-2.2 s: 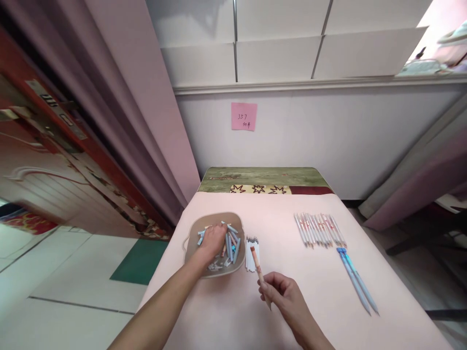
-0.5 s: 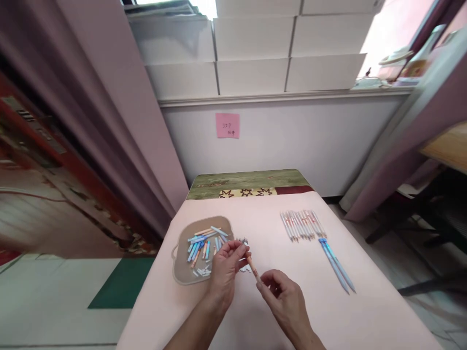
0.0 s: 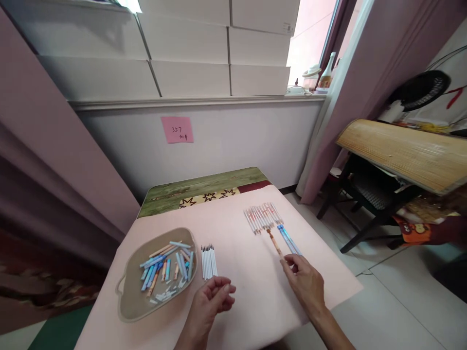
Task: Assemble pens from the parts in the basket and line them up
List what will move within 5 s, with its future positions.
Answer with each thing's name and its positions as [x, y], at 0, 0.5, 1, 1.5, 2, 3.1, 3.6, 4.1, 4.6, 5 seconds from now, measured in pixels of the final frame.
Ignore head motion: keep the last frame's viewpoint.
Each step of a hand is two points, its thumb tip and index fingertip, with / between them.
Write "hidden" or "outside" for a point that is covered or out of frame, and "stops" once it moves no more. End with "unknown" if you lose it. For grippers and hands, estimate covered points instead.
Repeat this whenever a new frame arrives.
peach and cream pen: [278, 250] [287, 246] [284, 251] stops
cream lower pen barrel: hidden hidden hidden hidden hidden [144, 273] [132, 276] [134, 277] [149, 274] [149, 275]
white pen refill: hidden hidden hidden hidden hidden [209, 268] [222, 262] [194, 267] [171, 270] [173, 273]
left hand: [231, 281]/[229, 282] [232, 292]/[231, 295] [217, 299]/[216, 300] [126, 279]/[131, 280] unknown
right hand: [283, 261]/[284, 262] [292, 252]/[293, 255] [285, 251]/[288, 252] [235, 269]/[239, 271] [232, 273]/[237, 277] [209, 266]/[215, 277] [207, 264]/[209, 272] [175, 295]/[176, 292] [179, 271]/[179, 275] [181, 272]/[181, 275]

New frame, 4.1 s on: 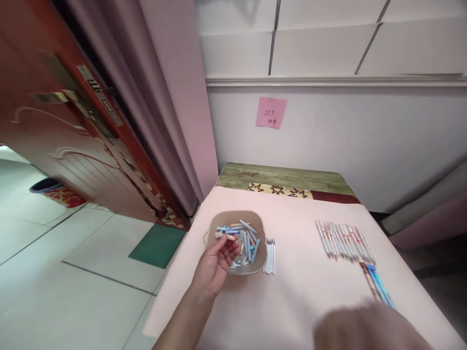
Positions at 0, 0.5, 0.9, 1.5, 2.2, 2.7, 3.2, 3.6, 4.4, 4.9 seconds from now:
cream lower pen barrel: [225, 236] [239, 242] [239, 243] [248, 253] [246, 262] [244, 277] [185, 265] [194, 258] [208, 260] [189, 257]
white pen refill: [295, 268] [262, 252] [263, 255] [263, 260] [262, 271] [256, 271] hidden hidden hidden hidden
peach upper pen barrel: hidden hidden hidden hidden hidden hidden hidden hidden [225, 251] [206, 246]
left hand: [228, 237]/[230, 237] [242, 241]/[244, 243] [244, 243]/[245, 243] [249, 251]/[252, 251] [249, 260]/[250, 259] [257, 281]/[258, 264] [202, 255]/[204, 251] [211, 251]/[212, 251] [223, 255]/[227, 247] [207, 250]/[207, 244]
right hand: [303, 304]/[285, 288] [271, 258]/[268, 260] [272, 260]/[268, 261] [263, 265]/[266, 241] [257, 274]/[254, 263] [252, 276]/[253, 275] [229, 246]/[234, 246] [236, 239]/[241, 239] [234, 246]/[233, 258] [233, 258]/[231, 258]

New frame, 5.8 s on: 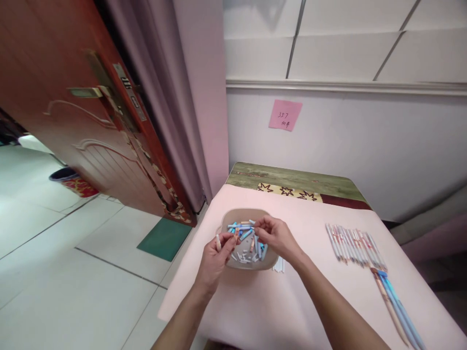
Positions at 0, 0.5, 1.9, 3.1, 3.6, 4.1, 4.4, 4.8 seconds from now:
cream lower pen barrel: [218, 242] [232, 250] [208, 249] [219, 253] [211, 250] [212, 251] [221, 247] [240, 247]
peach upper pen barrel: [236, 235] [251, 242] [225, 239] [236, 247] [226, 241] [226, 239] [235, 239] [253, 241]
left hand: [237, 239]/[237, 240] [250, 248]/[250, 245] [228, 243]/[225, 239] [237, 249]/[235, 244] [230, 245]/[226, 241] [230, 245]/[226, 240] [239, 244]/[234, 239] [258, 247]/[253, 242]
right hand: [256, 230]/[254, 231] [259, 237]/[256, 239] [248, 247]/[247, 247] [251, 240]/[248, 238] [262, 230]/[259, 229] [285, 221]/[281, 224] [288, 252]/[294, 262] [285, 256]/[290, 270]

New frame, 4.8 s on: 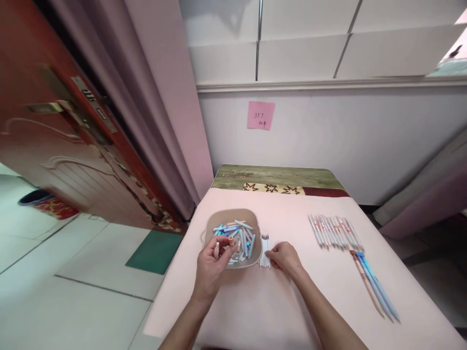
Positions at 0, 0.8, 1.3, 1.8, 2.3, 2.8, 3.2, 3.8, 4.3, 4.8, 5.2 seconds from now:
cream lower pen barrel: [217, 250] [219, 250] [226, 258] [192, 258] [180, 266] [177, 266] [184, 268] [205, 278] [218, 285] [257, 277] [313, 291]
peach upper pen barrel: [231, 242] [236, 245] [242, 250] [213, 248] [198, 254] [193, 252] [200, 256] [220, 267] [235, 275] [256, 276] [272, 278]
left hand: [234, 247]/[231, 243] [238, 248]/[235, 244] [244, 254]/[242, 249] [216, 252]/[212, 246] [202, 259]/[199, 253] [196, 258]/[195, 254] [202, 262]/[202, 256] [220, 272]/[222, 268] [237, 281]/[237, 277] [272, 276]/[273, 275] [278, 284]/[275, 280]
right hand: [269, 252]/[275, 266] [273, 250]/[278, 261] [257, 255]/[256, 253] [263, 256]/[262, 258] [234, 247]/[231, 248] [227, 255]/[224, 256] [223, 251]/[222, 252] [221, 265]/[222, 266] [245, 272]/[247, 269] [259, 286]/[257, 283] [310, 284]/[311, 282]

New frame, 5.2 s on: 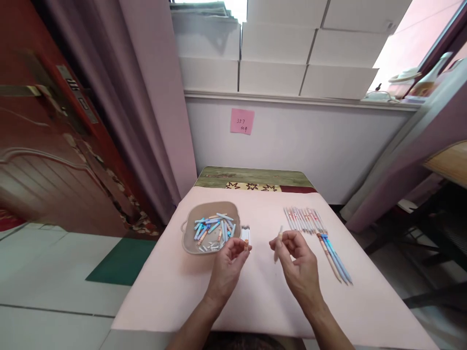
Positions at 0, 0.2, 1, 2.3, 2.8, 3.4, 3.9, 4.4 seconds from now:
cream lower pen barrel: [277, 249] [278, 255] [263, 260] [256, 264] [254, 272] [250, 280] [267, 274] [250, 275]
white pen refill: [281, 231] [261, 248] hidden hidden hidden hidden hidden hidden
peach upper pen barrel: [246, 247] [245, 250] [244, 248] [241, 249] [238, 251] [240, 252] [244, 262] [235, 257]
left hand: [251, 250]/[249, 249] [249, 254]/[248, 251] [247, 248]/[245, 247] [247, 251]/[243, 246] [246, 254]/[241, 248] [247, 258]/[243, 252] [236, 253]/[237, 251] [239, 256]/[239, 252]
right hand: [275, 243]/[277, 243] [271, 253]/[269, 251] [265, 262]/[261, 257] [261, 267]/[260, 277] [253, 275]/[256, 275] [251, 276]/[245, 287] [259, 275]/[259, 273] [252, 270]/[246, 283]

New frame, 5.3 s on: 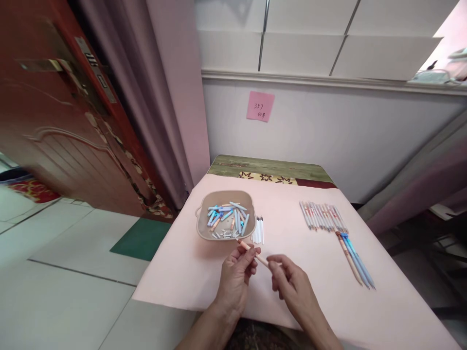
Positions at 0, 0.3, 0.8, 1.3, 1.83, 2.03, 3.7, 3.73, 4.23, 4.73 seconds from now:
cream lower pen barrel: [266, 263] [274, 266] [256, 228] [238, 209] [233, 210] [232, 205] [226, 202] [226, 202] [218, 208] [204, 228]
white pen refill: hidden hidden [244, 222] [237, 193] [233, 195] [231, 190] [220, 191] [220, 191] [211, 198] [203, 217]
peach upper pen barrel: [247, 248] [248, 248] [220, 219] [216, 209] [208, 206] [208, 207] [214, 214] [213, 213] [193, 214] [190, 203]
left hand: [257, 251]/[253, 248] [254, 247]/[251, 244] [220, 218]/[221, 217] [223, 209]/[223, 208] [214, 206]/[216, 205] [213, 206]/[215, 205] [212, 211]/[213, 211] [211, 212]/[212, 211] [194, 213]/[197, 210] [191, 202]/[193, 199]
right hand: [269, 265]/[267, 269] [267, 264]/[272, 269] [260, 228]/[256, 229] [236, 207]/[235, 211] [233, 209]/[231, 210] [230, 203]/[230, 207] [221, 203]/[223, 209] [221, 203]/[223, 209] [218, 210]/[221, 217] [208, 217]/[213, 226]

